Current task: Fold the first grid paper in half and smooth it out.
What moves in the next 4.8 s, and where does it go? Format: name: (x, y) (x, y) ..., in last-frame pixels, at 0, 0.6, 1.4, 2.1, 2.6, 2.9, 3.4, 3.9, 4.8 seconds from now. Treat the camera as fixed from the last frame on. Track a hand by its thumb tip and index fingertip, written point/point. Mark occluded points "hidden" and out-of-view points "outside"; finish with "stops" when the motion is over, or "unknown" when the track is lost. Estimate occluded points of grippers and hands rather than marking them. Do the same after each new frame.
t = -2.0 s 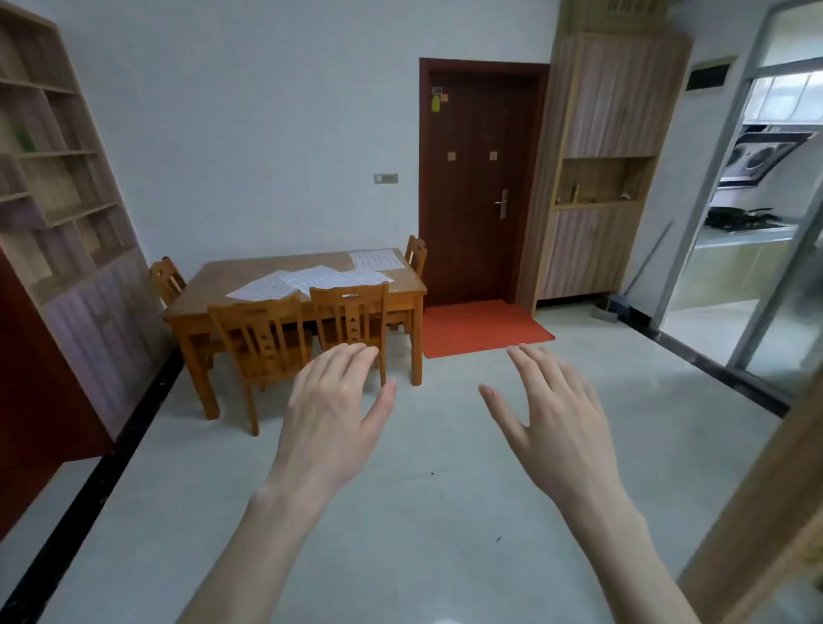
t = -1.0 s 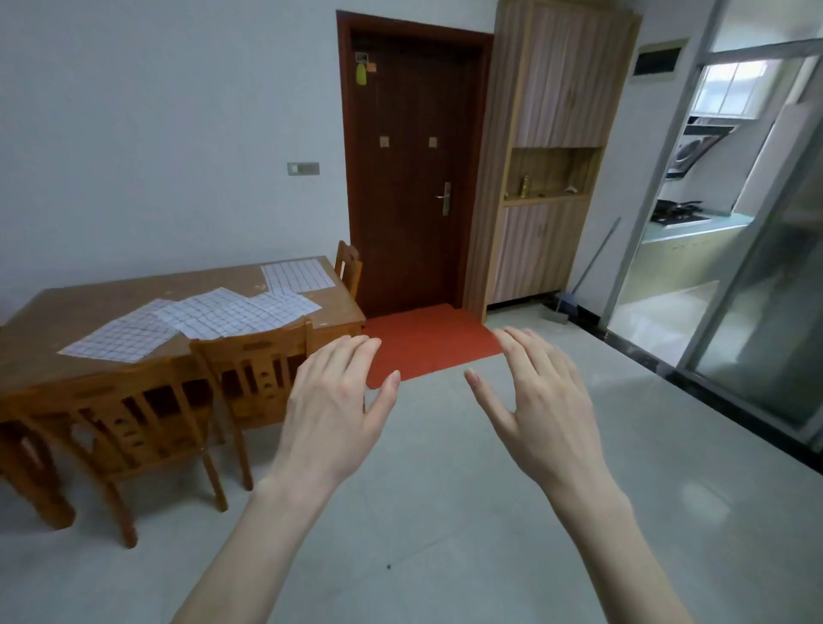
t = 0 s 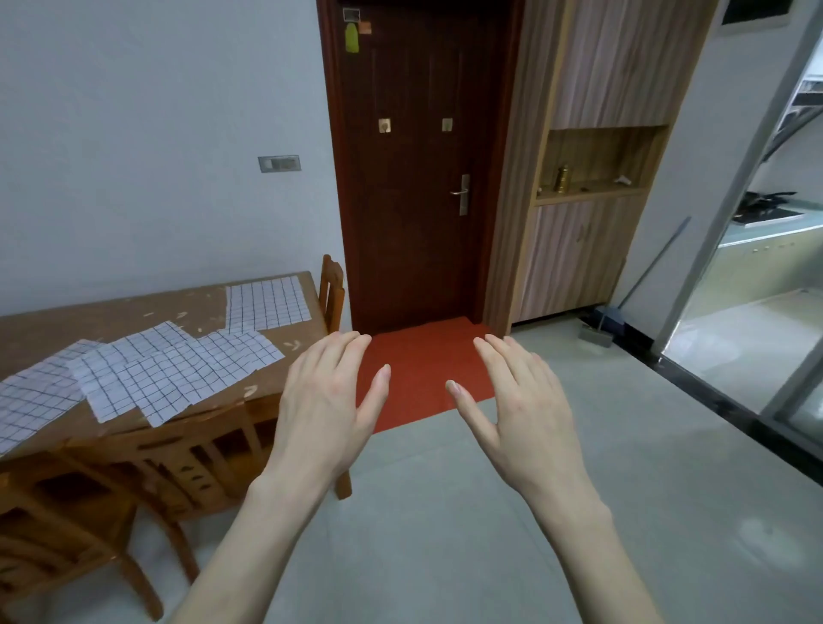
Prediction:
left hand: (380, 367)/(364, 340) (386, 259)/(375, 248) (402, 210)/(393, 204) (386, 188)/(377, 185) (348, 185)/(338, 183) (327, 183)/(316, 182) (294, 189)/(283, 189) (279, 211)/(267, 212) (268, 290)/(259, 296)
right hand: (456, 381)/(481, 343) (424, 260)/(438, 243) (426, 209)/(435, 200) (408, 184)/(411, 178) (363, 178)/(363, 171) (339, 178)/(337, 171) (303, 180)/(294, 178) (285, 202)/(272, 201) (281, 282)/(269, 280)

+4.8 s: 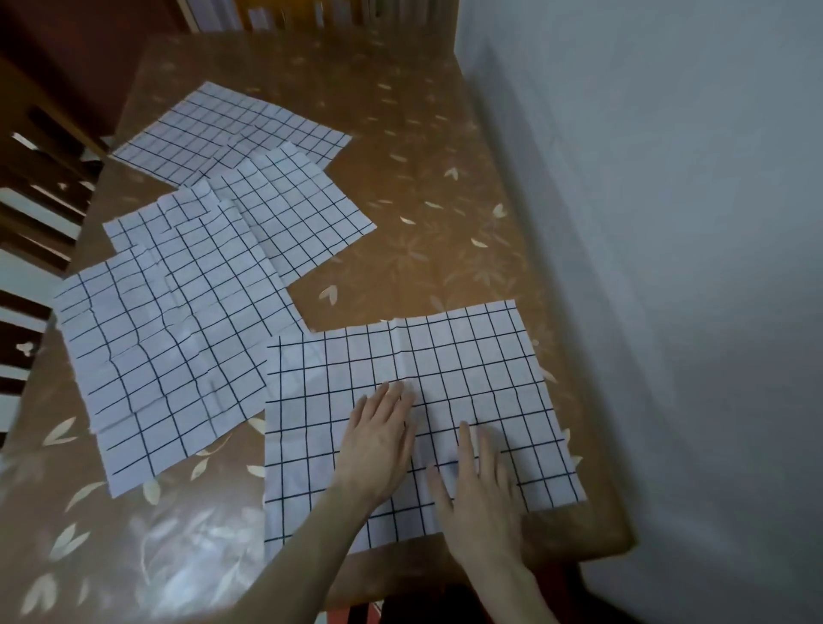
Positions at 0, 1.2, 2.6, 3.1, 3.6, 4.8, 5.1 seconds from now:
white grid paper: (414, 418) (425, 402) (435, 391) (452, 298) (445, 356) stops
left hand: (411, 421)/(409, 393) (393, 416)/(393, 377) (348, 366)/(355, 363) (342, 291)/(361, 279) (374, 459)/(388, 425) (430, 478)/(418, 430) (430, 478)/(418, 430)
right hand: (432, 464)/(467, 418) (467, 414)/(466, 372) (519, 341)/(517, 336) (589, 274)/(575, 261) (549, 428)/(539, 402) (492, 464)/(493, 421) (539, 449)/(552, 411)

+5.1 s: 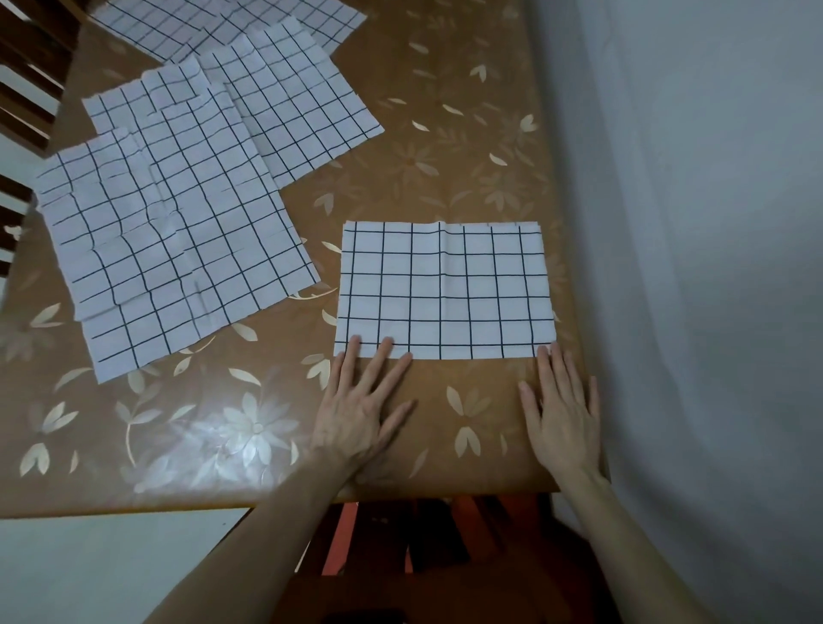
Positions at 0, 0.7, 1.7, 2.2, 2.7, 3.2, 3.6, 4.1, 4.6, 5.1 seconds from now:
white grid paper: (444, 288) (443, 287) (406, 301) (389, 305) (391, 303) (386, 314) (388, 303) (399, 298) (393, 301) (392, 302)
left hand: (409, 400)/(403, 353) (465, 381)/(448, 336) (414, 394)/(402, 358) (330, 357)/(335, 356) (366, 379)/(368, 352) (392, 400)/(390, 361) (432, 411)/(430, 374) (384, 395)/(371, 364) (405, 397)/(390, 359) (410, 399)/(390, 359)
right hand: (526, 385)/(547, 349) (534, 337)/(565, 325) (431, 331)/(433, 310) (361, 364)/(356, 343) (433, 356)/(429, 328) (433, 370)/(425, 339) (458, 341)/(436, 318) (422, 378)/(420, 339) (406, 386)/(402, 348) (430, 375)/(432, 334)

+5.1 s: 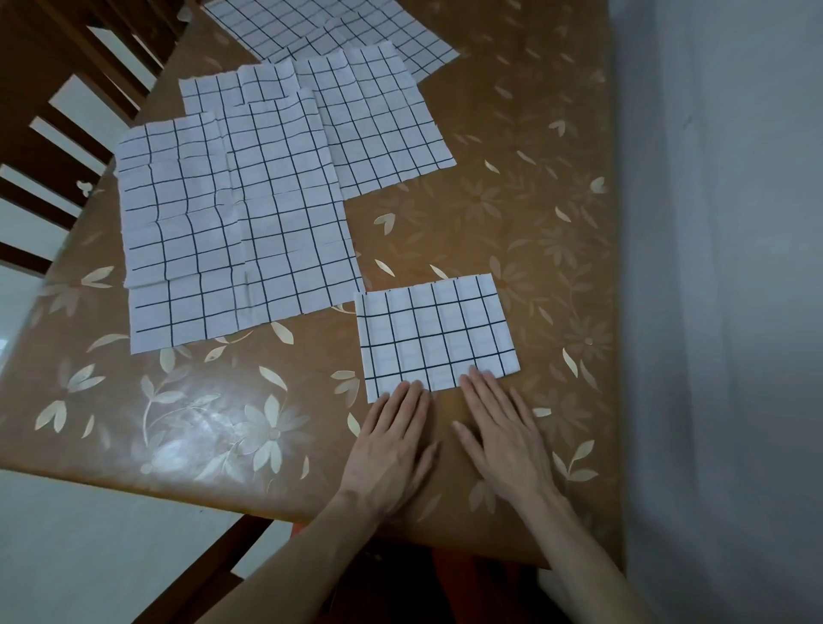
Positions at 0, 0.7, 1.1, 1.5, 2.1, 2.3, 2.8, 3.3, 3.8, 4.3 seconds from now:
white grid paper: (435, 336) (434, 335) (439, 336) (439, 343) (402, 339) (398, 339) (398, 341) (395, 342) (423, 355) (415, 352)
left hand: (435, 439)/(421, 392) (434, 435)/(422, 393) (447, 421)/(432, 386) (437, 428)/(425, 392) (367, 412)/(368, 378) (358, 407)/(359, 375) (360, 411)/(367, 373) (380, 436)/(397, 391) (379, 395)/(372, 369) (390, 447)/(392, 400)
right hand: (459, 419)/(468, 376) (491, 398)/(503, 370) (490, 360)/(516, 358) (500, 368)/(515, 355) (391, 384)/(392, 361) (382, 390)/(381, 367) (368, 409)/(391, 360) (432, 313)/(416, 283) (470, 370)/(485, 349) (401, 436)/(407, 392)

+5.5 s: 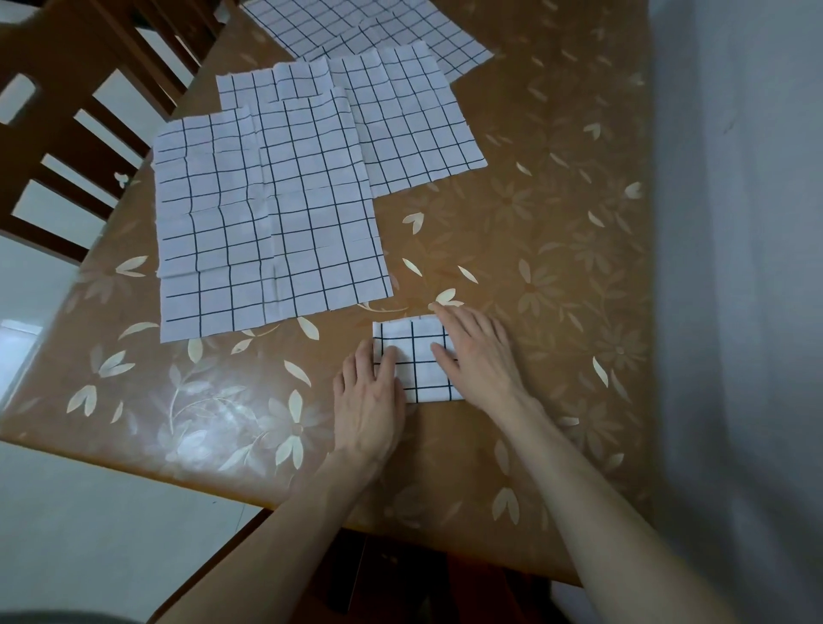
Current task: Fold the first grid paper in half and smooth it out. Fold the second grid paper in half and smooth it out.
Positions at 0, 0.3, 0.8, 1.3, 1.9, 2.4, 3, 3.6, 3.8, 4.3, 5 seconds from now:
white grid paper: (426, 359) (452, 378) (507, 415) (503, 410) (504, 418) (520, 419) stops
left hand: (391, 382)/(390, 357) (418, 397)/(418, 360) (469, 445)/(467, 407) (474, 441)/(471, 397) (479, 447)/(476, 404) (476, 436)/(470, 387) (193, 402)/(205, 348) outside outside outside outside/(31, 53)
right hand: (438, 343)/(440, 307) (474, 371)/(478, 338) (532, 400)/(540, 369) (530, 432)/(542, 394) (538, 420)/(545, 385) (525, 450)/(538, 403) (280, 430)/(325, 369) outside/(27, 271) outside/(5, 215) outside/(23, 112) (11, 144)/(79, 150)

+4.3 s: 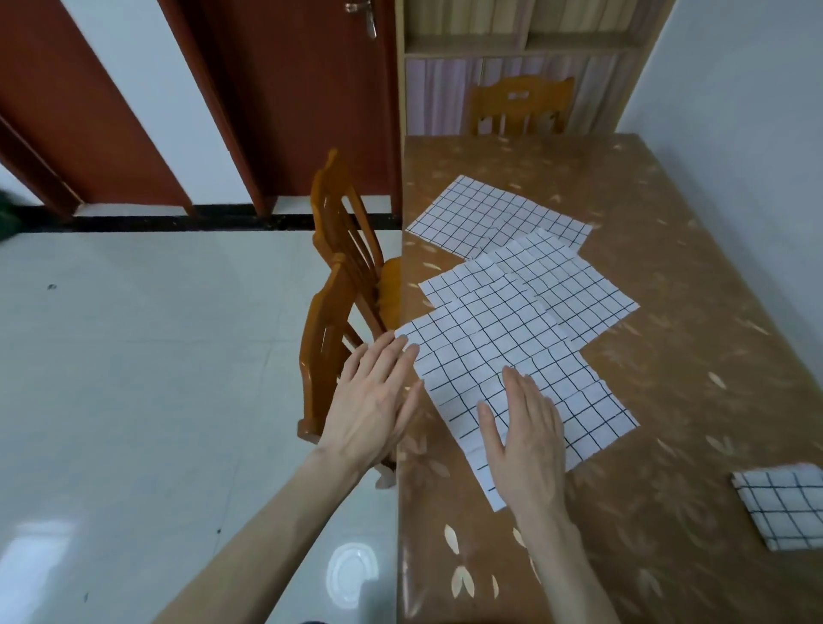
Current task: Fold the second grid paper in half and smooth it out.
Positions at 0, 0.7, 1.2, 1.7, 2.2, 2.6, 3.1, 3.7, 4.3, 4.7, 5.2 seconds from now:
white grid paper: (514, 380) (514, 380) (500, 376) (502, 405) (508, 425) (509, 420) (506, 419) (521, 410) (586, 409) (549, 438) (548, 436)
left hand: (419, 378)/(412, 348) (415, 341)/(432, 326) (476, 375)/(486, 354) (474, 410)/(479, 384) (486, 389)/(506, 382) (489, 376)/(517, 368) (488, 354)/(508, 352) (510, 328)/(524, 330) (509, 326)/(534, 329) (474, 366)/(494, 368) (469, 404)/(496, 398)
right hand: (486, 406)/(506, 375) (456, 391)/(489, 383) (513, 417)/(540, 411) (482, 451)/(510, 458) (471, 435)/(496, 430) (528, 443)/(558, 446) (524, 439)/(546, 440) (571, 446)/(576, 446) (560, 463)/(573, 459) (503, 492)/(519, 490) (463, 410)/(495, 417)

